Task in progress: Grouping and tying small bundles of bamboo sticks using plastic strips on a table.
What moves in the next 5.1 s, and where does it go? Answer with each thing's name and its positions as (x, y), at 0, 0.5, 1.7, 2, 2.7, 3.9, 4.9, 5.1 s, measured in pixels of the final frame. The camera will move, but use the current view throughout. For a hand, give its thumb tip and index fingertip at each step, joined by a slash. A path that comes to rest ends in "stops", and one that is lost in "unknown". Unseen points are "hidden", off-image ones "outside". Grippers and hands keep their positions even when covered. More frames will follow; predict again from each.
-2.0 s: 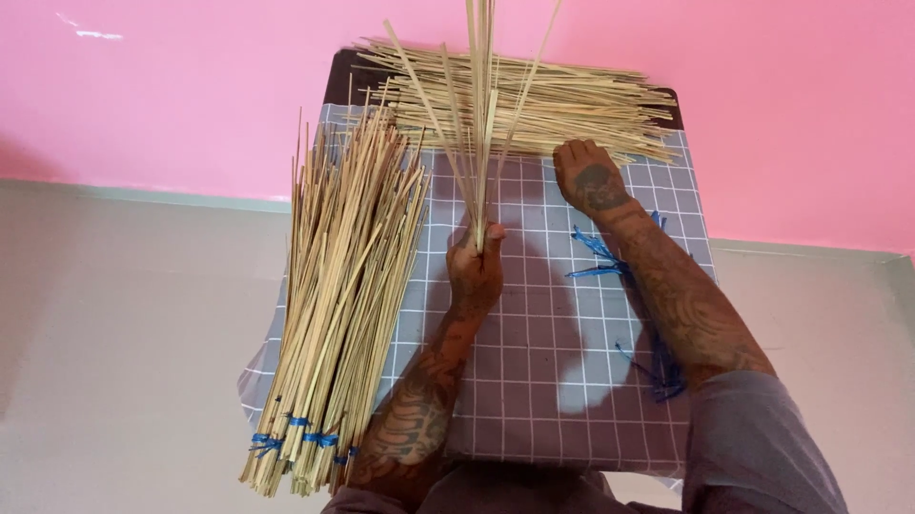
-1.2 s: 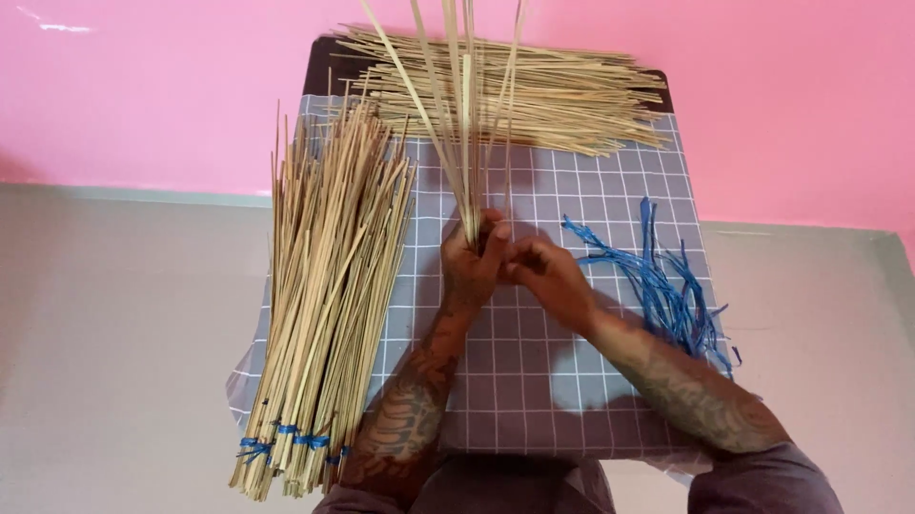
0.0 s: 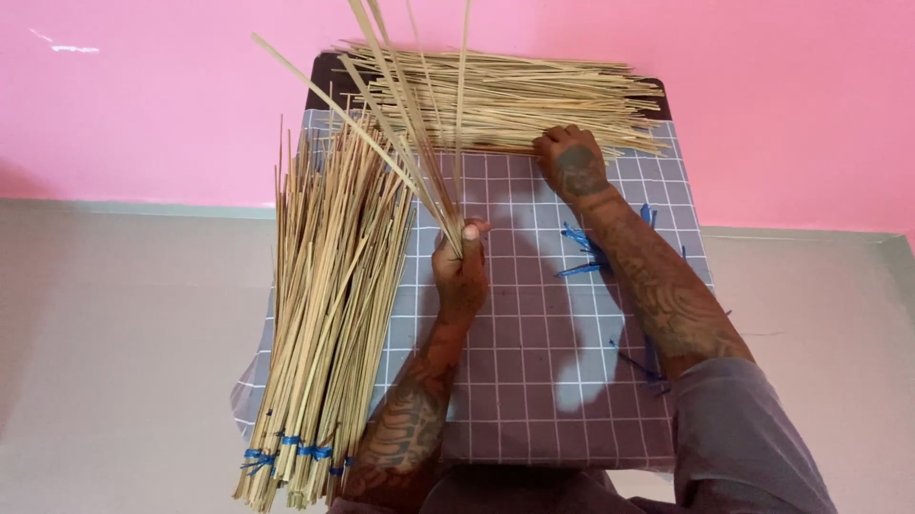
bunch of bamboo sticks: (425, 157) (434, 156) (448, 161) (440, 156) (448, 155) (485, 159) (511, 154) (503, 150)
left hand: (470, 230)/(489, 230) (475, 230)/(490, 232) (485, 231)/(499, 235) (480, 229)/(496, 230) (482, 230)/(500, 235) (519, 242)/(519, 239) (506, 238)/(516, 252) (503, 235)/(516, 253)
right hand: (540, 157)/(539, 151) (547, 148)/(547, 143) (552, 161)/(553, 161) (557, 159)/(562, 156) (608, 168)/(622, 167) (559, 213)/(562, 200) (528, 192)/(525, 196) (527, 209)/(524, 199)

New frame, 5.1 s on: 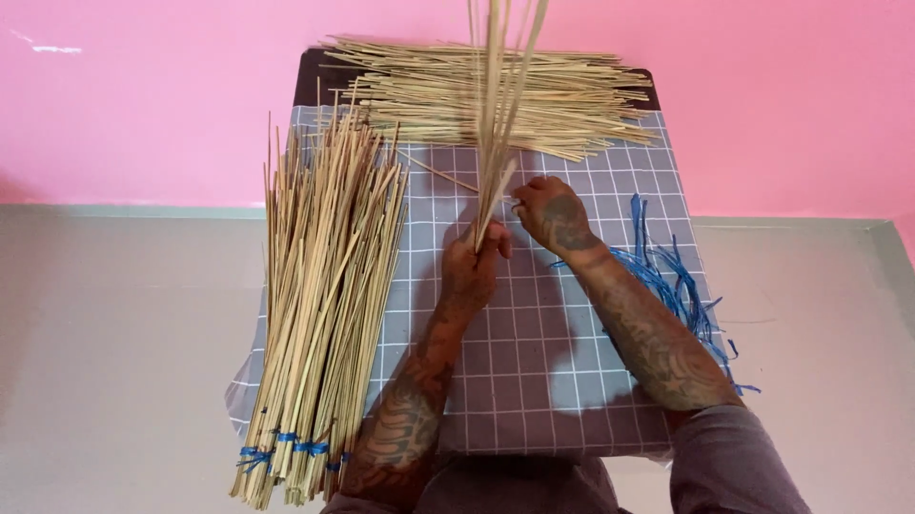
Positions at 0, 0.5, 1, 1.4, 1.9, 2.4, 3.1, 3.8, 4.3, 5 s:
bunch of bamboo sticks: (492, 143) (481, 145) (469, 145) (474, 146) (471, 147) (509, 146) (456, 147) (474, 146) (454, 143) (444, 147)
thin bamboo stick: (465, 186) (494, 160) (524, 133) (551, 110) (568, 129) hidden hidden hidden hidden hidden
left hand: (494, 228)/(507, 246) (492, 228)/(510, 231) (490, 227)/(507, 217) (492, 230)/(508, 220) (501, 232)/(501, 222) (519, 242)/(512, 224) (481, 224)/(498, 232) (518, 236)/(509, 227) (486, 226)/(502, 231) (484, 221)/(498, 227)
right hand: (518, 203)/(515, 193) (523, 208)/(519, 200) (557, 198)/(555, 197) (564, 190)/(556, 191) (538, 205)/(540, 202) (495, 240)/(498, 233) (561, 158)/(569, 153) (529, 275)/(521, 264) (570, 153)/(571, 135) (598, 187)/(601, 187)

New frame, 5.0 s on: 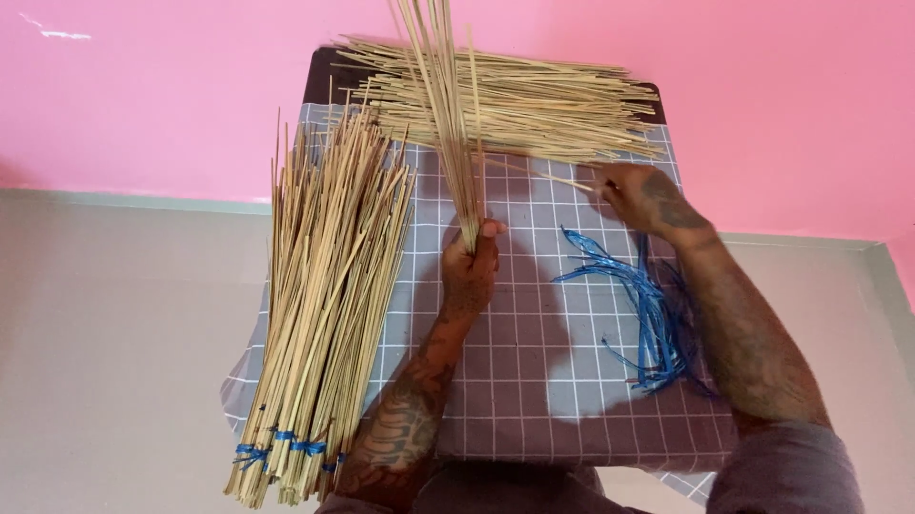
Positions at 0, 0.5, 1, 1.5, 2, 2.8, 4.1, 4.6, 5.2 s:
bunch of bamboo sticks: (453, 150) (446, 151) (417, 162) (447, 156) (391, 164) (534, 175) (495, 161) (396, 160) (402, 162)
thin bamboo stick: (515, 168) (544, 193) (505, 237) (503, 219) (530, 197) (643, 230) (548, 127) hidden hidden
left hand: (490, 226)/(504, 233) (508, 234)/(504, 231) (508, 235)/(511, 224) (524, 243)/(525, 233) (470, 220)/(480, 204) (552, 294)/(563, 271) (539, 262)/(531, 254) (480, 231)/(486, 228) (474, 232)/(481, 228)
right hand: (604, 196)/(607, 196) (639, 284)/(633, 285) (572, 342)/(566, 341) (531, 303)/(530, 298) (611, 298)/(598, 290) (660, 212)/(661, 197) (536, 244)/(529, 248) (568, 168)/(566, 163) (574, 167)/(580, 155)

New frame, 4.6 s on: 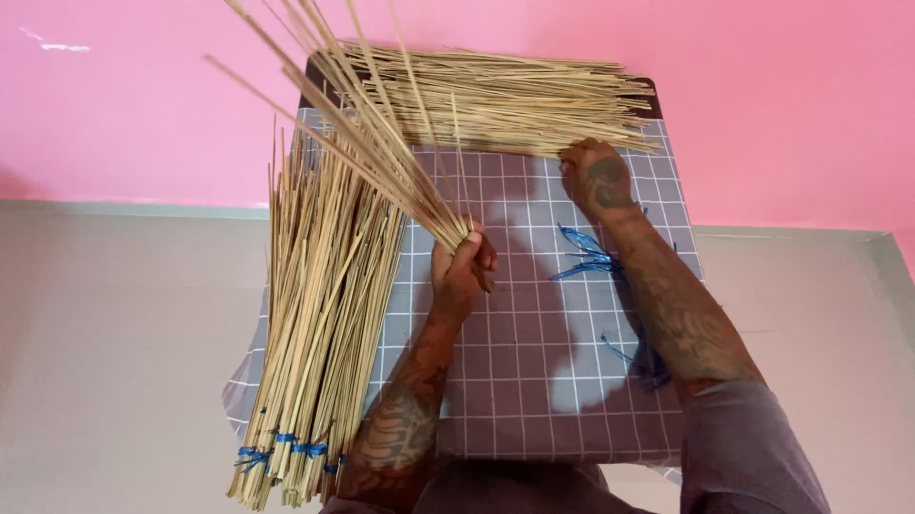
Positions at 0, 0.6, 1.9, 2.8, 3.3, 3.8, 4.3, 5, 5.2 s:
bunch of bamboo sticks: (389, 164) (395, 165) (406, 157) (453, 162) (460, 167) (443, 167) (430, 158) (463, 157) (504, 169)
thin bamboo stick: hidden hidden hidden (500, 134) (513, 188) (499, 181) hidden hidden hidden
thin bamboo stick: hidden hidden hidden (518, 190) (549, 146) (574, 126) (548, 116) hidden hidden
left hand: (474, 233)/(480, 229) (469, 234)/(476, 229) (472, 235)/(478, 230) (522, 246)/(516, 239) (523, 245)/(517, 238) (511, 238)/(509, 234) (481, 228)/(487, 230) (509, 238)/(506, 247) (531, 258)/(529, 278)
right hand: (564, 166)/(561, 162) (569, 166)/(575, 154) (626, 153)/(625, 163) (517, 269)/(512, 270) (525, 270)/(527, 261) (550, 191)/(558, 195) (540, 220)/(533, 229) (531, 266)/(551, 211) (565, 206)/(581, 158)

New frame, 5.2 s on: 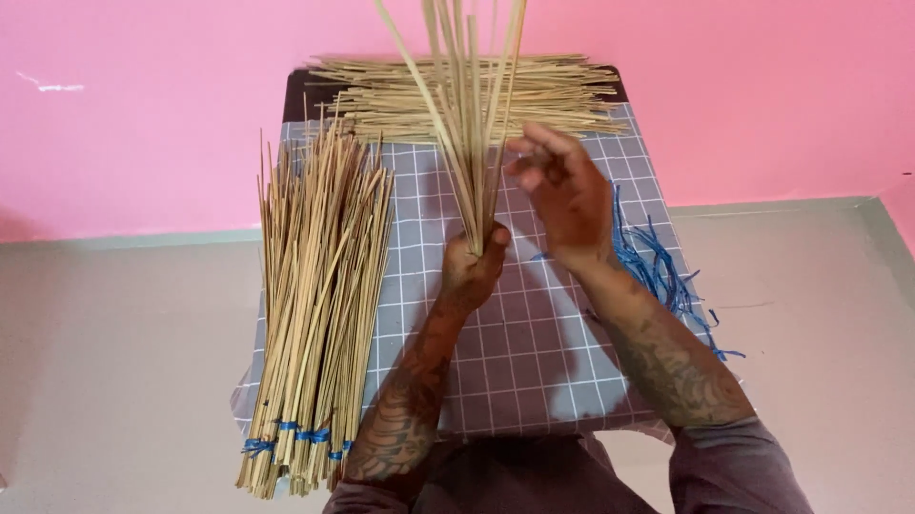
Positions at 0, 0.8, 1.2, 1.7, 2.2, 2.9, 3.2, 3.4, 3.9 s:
bunch of bamboo sticks: (470, 150) (380, 154) (437, 161) (470, 141) (515, 174) (533, 176) (535, 172) (518, 168) (534, 173)
left hand: (503, 230)/(505, 251) (453, 207)/(471, 225) (502, 218)/(525, 237) (501, 203)/(501, 225) (518, 259)/(519, 266) (524, 263)/(534, 279) (514, 269)/(512, 293) (523, 268)/(514, 286) (515, 272)/(508, 300)
right hand: (522, 171)/(532, 127) outside/(902, 204) (522, 316)/(528, 312) (525, 257)/(528, 250) (466, 218)/(483, 179) (460, 241)/(486, 263) (475, 218)/(492, 254) (474, 227)/(484, 233) (488, 204)/(493, 251)

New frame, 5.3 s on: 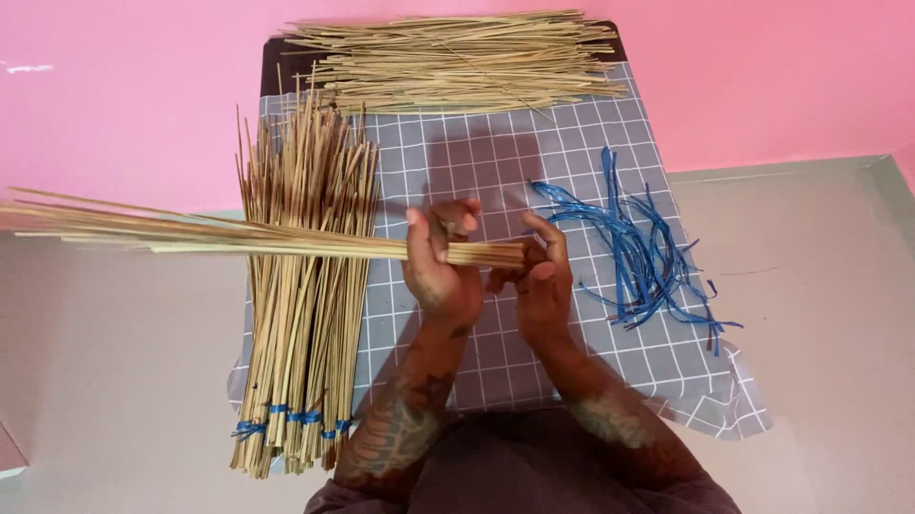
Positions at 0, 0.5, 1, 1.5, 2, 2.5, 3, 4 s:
bunch of bamboo sticks: (293, 240) (262, 289) (299, 323) (310, 313) (324, 315) (354, 301) (343, 344) (378, 368)
left hand: (411, 214)/(441, 261) (410, 242)/(438, 286) (439, 254)/(464, 219) (533, 325)/(508, 294) (494, 270)/(473, 254) (436, 244)/(423, 238) (420, 223)/(422, 283) (458, 252)/(463, 298)
right hand: (555, 275)/(527, 220) (487, 233)/(473, 260) (501, 239)/(488, 209) (507, 237)/(498, 215) (508, 211)/(489, 186) (675, 196)/(667, 176) (618, 274)/(614, 268) (612, 158)/(618, 155)

